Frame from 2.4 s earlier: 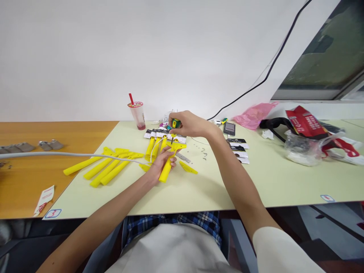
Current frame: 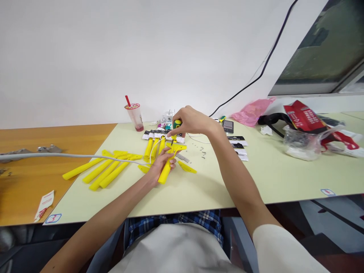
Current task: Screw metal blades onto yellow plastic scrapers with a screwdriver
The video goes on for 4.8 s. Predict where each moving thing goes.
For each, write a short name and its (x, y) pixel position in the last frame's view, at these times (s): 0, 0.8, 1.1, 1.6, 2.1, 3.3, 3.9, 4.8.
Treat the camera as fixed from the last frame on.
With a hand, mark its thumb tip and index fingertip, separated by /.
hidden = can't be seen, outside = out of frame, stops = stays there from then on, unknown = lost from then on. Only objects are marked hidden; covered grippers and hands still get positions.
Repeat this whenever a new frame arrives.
green and yellow screwdriver: (176, 127) (175, 126) (175, 126) (179, 124) (202, 131) (205, 139) (205, 122) (189, 126)
small metal screw: hidden hidden hidden hidden hidden (204, 156) (195, 138) (181, 143)
right hand: (166, 136)/(180, 131) (163, 134)/(175, 129) (172, 131)/(175, 126) (176, 132)/(176, 129) (202, 131)/(200, 129) (203, 139)/(203, 135) (203, 121)/(206, 118) (187, 126)/(188, 123)

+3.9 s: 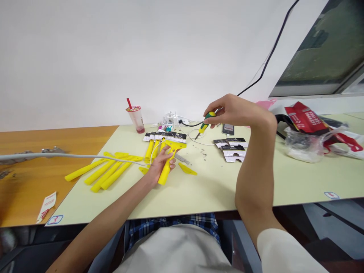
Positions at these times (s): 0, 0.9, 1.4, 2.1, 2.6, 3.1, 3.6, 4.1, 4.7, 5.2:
green and yellow screwdriver: (205, 124) (189, 127) (189, 128) (189, 129) (188, 129) (185, 129) (183, 130) stops
small metal screw: (195, 140) (181, 145) (181, 146) (182, 146) (182, 147) (181, 147) hidden hidden hidden hidden
right hand: (203, 123)/(206, 120) (187, 128)/(188, 125) (187, 128)/(188, 126) (188, 129)/(188, 127) (187, 130)/(187, 127) (181, 131)/(186, 129) (175, 132)/(185, 126) (179, 138)/(178, 130) (179, 134)/(181, 132) (183, 137)/(180, 133)

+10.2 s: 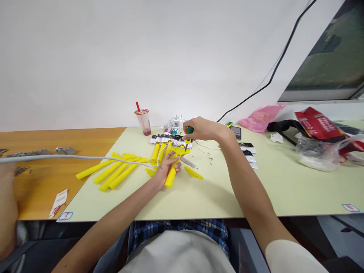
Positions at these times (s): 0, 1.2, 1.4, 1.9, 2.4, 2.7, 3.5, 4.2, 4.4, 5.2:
right hand: (185, 138)/(189, 136) (187, 140)/(189, 136) (192, 143)/(186, 136) (185, 140)/(188, 136) (191, 141)/(184, 137) (188, 141)/(184, 137) (185, 138)/(190, 137) (191, 146)/(192, 140) (187, 144)/(191, 141) (186, 142)/(185, 140)

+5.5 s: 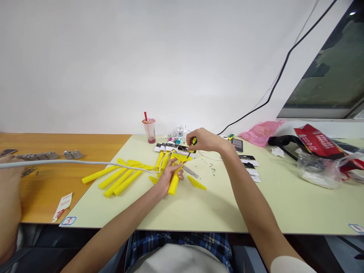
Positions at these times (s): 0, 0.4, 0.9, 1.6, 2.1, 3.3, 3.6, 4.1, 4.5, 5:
green and yellow screwdriver: (193, 143) (191, 141) (191, 146) (192, 145) (193, 145) (194, 150) (196, 150) (195, 149) (217, 124) (240, 141)
left hand: (184, 164)/(178, 157) (181, 163)/(174, 157) (181, 163)/(173, 158) (181, 164)/(175, 157) (182, 164)/(176, 157) (184, 165)/(177, 159) (185, 166)/(178, 160) (183, 163)/(175, 156) (186, 168)/(181, 159) (185, 174)/(184, 161)
right hand: (190, 149)/(192, 148) (187, 145)/(190, 146) (195, 152)/(189, 147) (190, 151)/(193, 149) (192, 150)/(196, 150) (193, 151)/(199, 152) (193, 152)/(199, 153) (191, 150)/(196, 152) (212, 125)/(215, 130) (234, 145)/(244, 151)

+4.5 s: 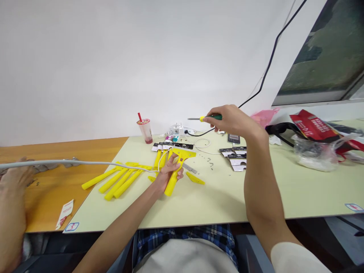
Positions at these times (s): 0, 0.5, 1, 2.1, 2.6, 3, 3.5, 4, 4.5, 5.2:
green and yellow screwdriver: (208, 118) (234, 133) (240, 149) (192, 160) (196, 158) (196, 161) (199, 160) (213, 151) (211, 146) (203, 149)
yellow plastic scraper: (176, 171) (176, 173) (174, 170) (178, 122) (184, 134) (185, 133) (191, 139) (194, 147) (193, 142) (188, 145)
black and white cardboard sleeve: (227, 152) (227, 152) (228, 153) (184, 152) (186, 148) (187, 147) (187, 146) (200, 142) (195, 131) (184, 136)
left hand: (181, 165)/(177, 157) (181, 171)/(180, 158) (180, 164)/(177, 155) (181, 113)/(172, 108) (192, 121)/(186, 120) (193, 121)/(186, 119) (199, 132)/(191, 130) (197, 139)/(193, 139) (198, 131)/(189, 130) (182, 133)/(185, 129)
right hand: (204, 120)/(208, 124) (229, 137)/(239, 143) (240, 163)/(242, 155) (191, 157)/(191, 159) (194, 155)/(194, 160) (196, 156)/(194, 162) (197, 154)/(196, 160) (203, 146)/(208, 152) (197, 146)/(207, 150) (190, 159)/(201, 156)

